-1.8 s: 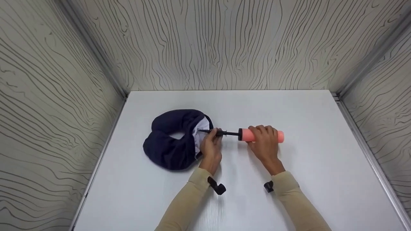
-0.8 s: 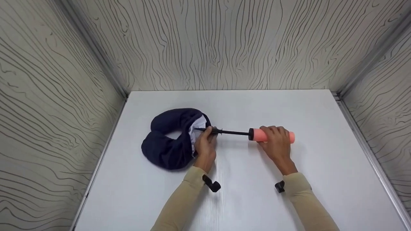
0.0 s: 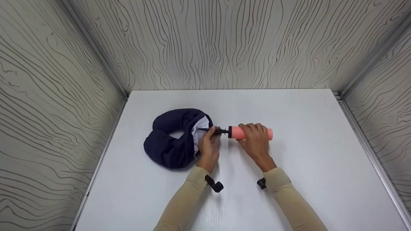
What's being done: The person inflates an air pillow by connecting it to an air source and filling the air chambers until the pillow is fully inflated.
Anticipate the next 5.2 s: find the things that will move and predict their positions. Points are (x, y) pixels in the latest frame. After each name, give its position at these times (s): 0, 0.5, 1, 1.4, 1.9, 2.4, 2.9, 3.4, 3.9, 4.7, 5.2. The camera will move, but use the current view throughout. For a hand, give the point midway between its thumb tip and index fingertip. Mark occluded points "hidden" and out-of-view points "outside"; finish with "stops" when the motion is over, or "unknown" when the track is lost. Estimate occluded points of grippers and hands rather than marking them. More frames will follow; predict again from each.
pink and black hand air pump: (236, 132) (253, 132) (239, 132) (239, 131) (255, 131) (236, 132) (247, 134) (250, 133) (238, 131) (251, 133) (238, 132)
right hand: (244, 137) (261, 136) (247, 135) (247, 136) (262, 136) (244, 136) (255, 139) (257, 137) (246, 136) (258, 137) (245, 136)

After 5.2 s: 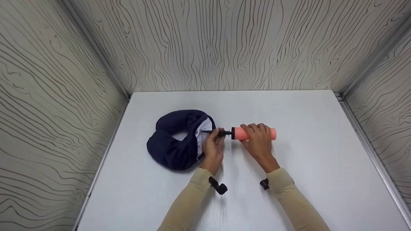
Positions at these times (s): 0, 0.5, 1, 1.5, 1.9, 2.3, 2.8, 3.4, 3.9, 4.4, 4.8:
navy U-shaped inflatable neck pillow: (180, 144) (178, 144) (180, 144) (179, 143) (176, 143) (177, 143) (177, 143) (174, 143) (177, 144) (176, 142) (172, 142)
pink and black hand air pump: (239, 133) (256, 134) (246, 133) (242, 133) (256, 132) (244, 134) (236, 132) (254, 133) (235, 132) (242, 131) (254, 132)
left hand: (222, 135) (219, 133) (223, 135) (222, 134) (217, 131) (219, 133) (218, 133) (214, 132) (220, 134) (216, 131) (212, 131)
right hand: (246, 137) (263, 138) (253, 138) (250, 138) (263, 136) (252, 138) (245, 137) (260, 138) (243, 136) (251, 136) (261, 137)

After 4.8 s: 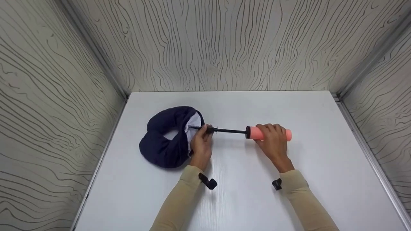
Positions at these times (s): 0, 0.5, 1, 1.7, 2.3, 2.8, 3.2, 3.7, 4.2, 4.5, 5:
pink and black hand air pump: (253, 133) (236, 133) (242, 134) (236, 134) (241, 135) (241, 134) (232, 136) (242, 134) (241, 134) (234, 134) (243, 135)
left hand: (211, 131) (220, 133) (217, 132) (216, 135) (214, 133) (217, 134) (217, 135) (214, 132) (216, 132) (219, 133) (216, 132)
right hand: (260, 138) (244, 138) (252, 139) (244, 139) (252, 139) (250, 139) (237, 140) (247, 140) (246, 141) (240, 140) (250, 141)

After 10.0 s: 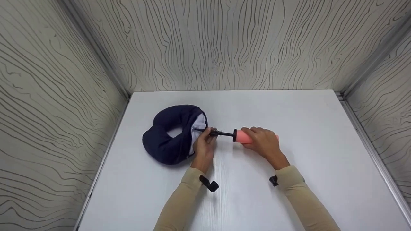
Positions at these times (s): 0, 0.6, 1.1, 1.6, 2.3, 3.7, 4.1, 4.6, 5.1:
pink and black hand air pump: (240, 136) (243, 137) (235, 136) (252, 137) (235, 137) (234, 136) (246, 137) (239, 137) (238, 136)
right hand: (247, 142) (248, 143) (242, 142) (258, 142) (243, 142) (241, 142) (253, 143) (245, 143) (246, 142)

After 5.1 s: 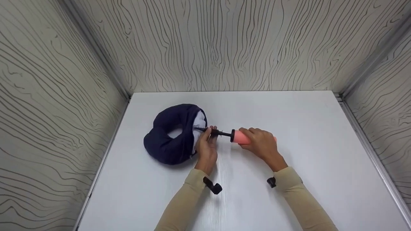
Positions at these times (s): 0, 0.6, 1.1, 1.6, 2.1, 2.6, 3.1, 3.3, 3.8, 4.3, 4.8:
pink and black hand air pump: (238, 137) (246, 140) (229, 137) (244, 139) (235, 138) (232, 137) (250, 138) (243, 139) (231, 139) (244, 140) (235, 140)
right hand: (245, 143) (251, 146) (235, 143) (250, 145) (242, 144) (239, 143) (255, 145) (250, 146) (238, 145) (250, 147) (242, 146)

